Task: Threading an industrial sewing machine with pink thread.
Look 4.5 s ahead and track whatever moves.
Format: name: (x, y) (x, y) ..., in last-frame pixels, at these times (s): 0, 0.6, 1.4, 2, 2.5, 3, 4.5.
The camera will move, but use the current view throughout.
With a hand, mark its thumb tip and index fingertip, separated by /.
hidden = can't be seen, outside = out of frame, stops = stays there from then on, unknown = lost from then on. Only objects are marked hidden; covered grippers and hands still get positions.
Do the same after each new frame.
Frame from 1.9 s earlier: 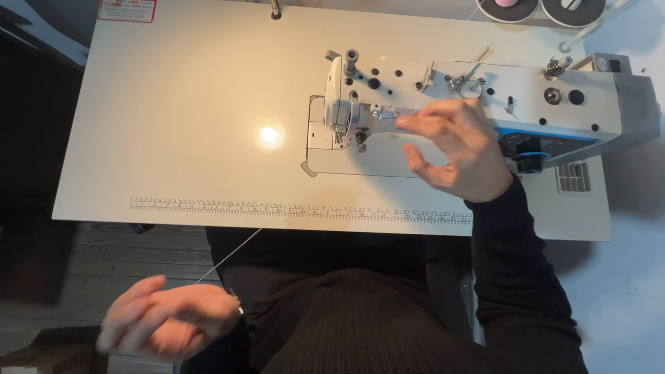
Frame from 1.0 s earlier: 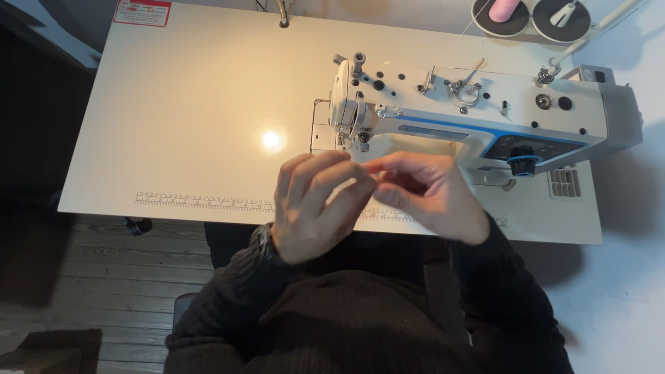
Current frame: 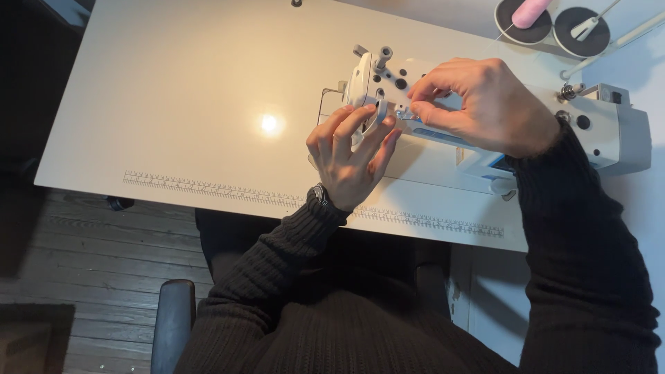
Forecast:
pink sewing thread: (405, 119) (404, 119) (393, 136) (408, 119) (410, 116) (385, 148) (276, 256)
left hand: (394, 134)/(387, 119) (399, 128)/(390, 116) (372, 152)/(365, 151) (399, 127)/(390, 119) (400, 114)/(396, 119) (377, 168)/(357, 168) (251, 287)/(242, 290)
right hand: (416, 112)/(418, 104) (415, 115)/(420, 108) (421, 127)/(427, 122) (419, 117)/(426, 108) (420, 119)/(431, 117) (428, 160)/(432, 152) (389, 172)/(362, 165)

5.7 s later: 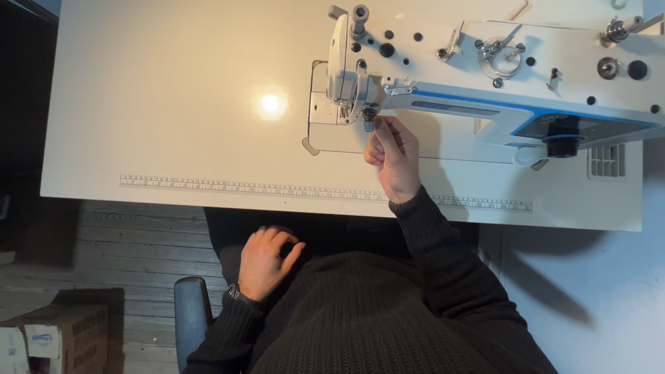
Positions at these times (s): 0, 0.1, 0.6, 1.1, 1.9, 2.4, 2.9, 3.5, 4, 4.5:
pink sewing thread: (377, 122) (376, 122) (351, 123) (360, 124) (322, 145) (350, 146) (356, 134) (374, 132) (361, 114) (362, 115)
left hand: (302, 246)/(292, 243) (302, 246)/(293, 243) (302, 238)/(293, 234) (307, 239)/(298, 237) (294, 176)/(296, 175) (352, 129)/(355, 134) (336, 118)/(343, 115) (373, 145)/(370, 135) (355, 119)/(352, 113) (355, 119)/(353, 112)
right hand: (380, 122)/(370, 125) (378, 122)/(369, 126) (356, 126)/(344, 129) (367, 132)/(351, 127) (330, 146)/(315, 145) (347, 165)/(336, 168) (376, 158)/(360, 161) (378, 124)/(374, 110) (380, 116)/(380, 106) (385, 109)/(379, 101)

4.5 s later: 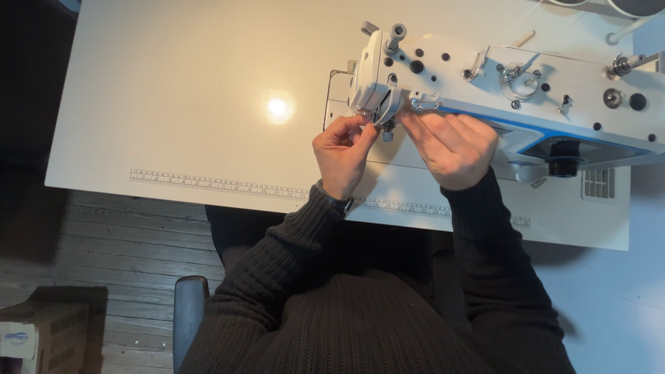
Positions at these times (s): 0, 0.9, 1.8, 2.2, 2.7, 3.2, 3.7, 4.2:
pink sewing thread: (382, 125) (439, 192) (322, 257) (413, 243) (387, 217) (364, 220) (404, 161) (402, 80)
left hand: (372, 127)/(371, 121) (429, 260)/(424, 211) (289, 285)/(289, 268) (402, 249)/(412, 233) (368, 230)/(369, 218) (354, 225)/(354, 215) (405, 173)/(417, 160) (366, 89)/(368, 81)
right hand: (408, 120)/(405, 112) (507, 265)/(459, 243) (391, 225)/(368, 221) (458, 242)/(445, 192) (412, 213)/(400, 212) (415, 205)/(414, 182) (409, 164)/(389, 154) (406, 94)/(407, 82)

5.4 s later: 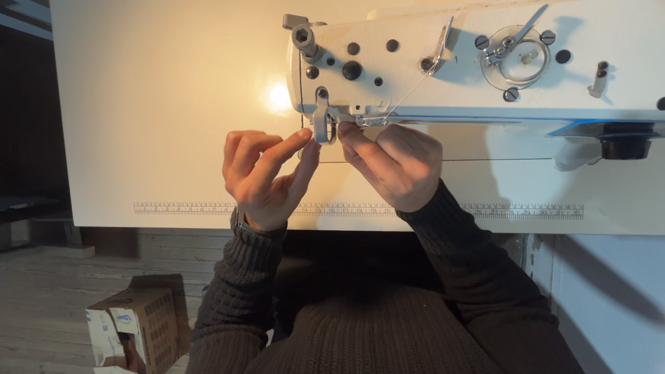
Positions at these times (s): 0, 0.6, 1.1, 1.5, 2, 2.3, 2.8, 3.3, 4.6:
pink sewing thread: (337, 127) (335, 130) (351, 134) (355, 135) (343, 138) (346, 140) (345, 144) (322, 144) (226, 148)
left hand: (311, 141)/(303, 133) (318, 140)/(312, 129) (318, 147)/(308, 138) (322, 150)/(313, 143) (328, 143)/(318, 133) (333, 147)/(317, 141) (327, 147)/(309, 144) (316, 150)/(306, 129) (135, 178)/(159, 174)
right hand: (353, 138)/(348, 124) (353, 142)/(349, 126) (359, 148)/(363, 130) (366, 145)/(363, 131) (361, 152)/(366, 140) (367, 157)/(369, 140) (370, 162)/(370, 144) (376, 167)/(374, 143) (378, 149)/(385, 140)

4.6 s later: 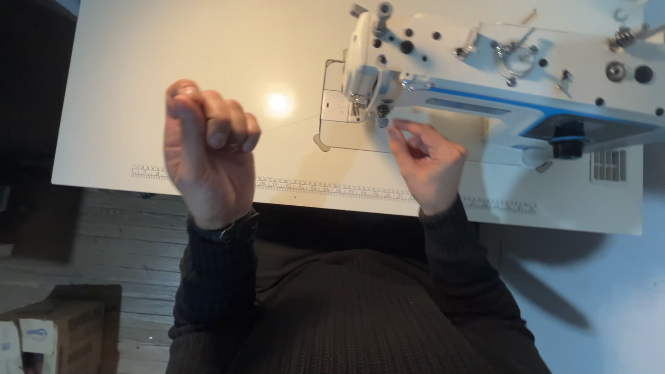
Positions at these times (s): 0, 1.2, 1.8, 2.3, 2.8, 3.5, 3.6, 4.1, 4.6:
pink sewing thread: (275, 93) (79, 207) (279, 169) (283, 188) (339, 167) (375, 109) (379, 105) (385, 145) (371, 227)
left hand: (178, 106)/(203, 107) outside/(16, 273) (137, 207)/(138, 210) (156, 205)/(157, 207) (194, 190)/(177, 182) (343, 112)/(338, 109) (344, 110)/(338, 110) (373, 141)/(386, 123) (346, 181)/(339, 170)
right hand: (392, 131)/(400, 124) (362, 152)/(343, 134) (372, 112)/(352, 113) (375, 115)/(360, 125) (367, 112)/(357, 120) (384, 100)/(373, 109) (386, 99)/(376, 108) (379, 147)/(368, 153) (414, 197)/(402, 203)

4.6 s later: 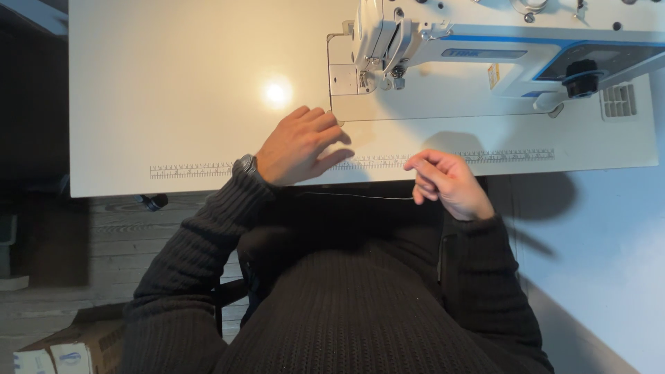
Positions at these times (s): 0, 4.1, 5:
left hand: (349, 153)/(342, 144) outside outside
right hand: (418, 163)/(407, 170) outside outside

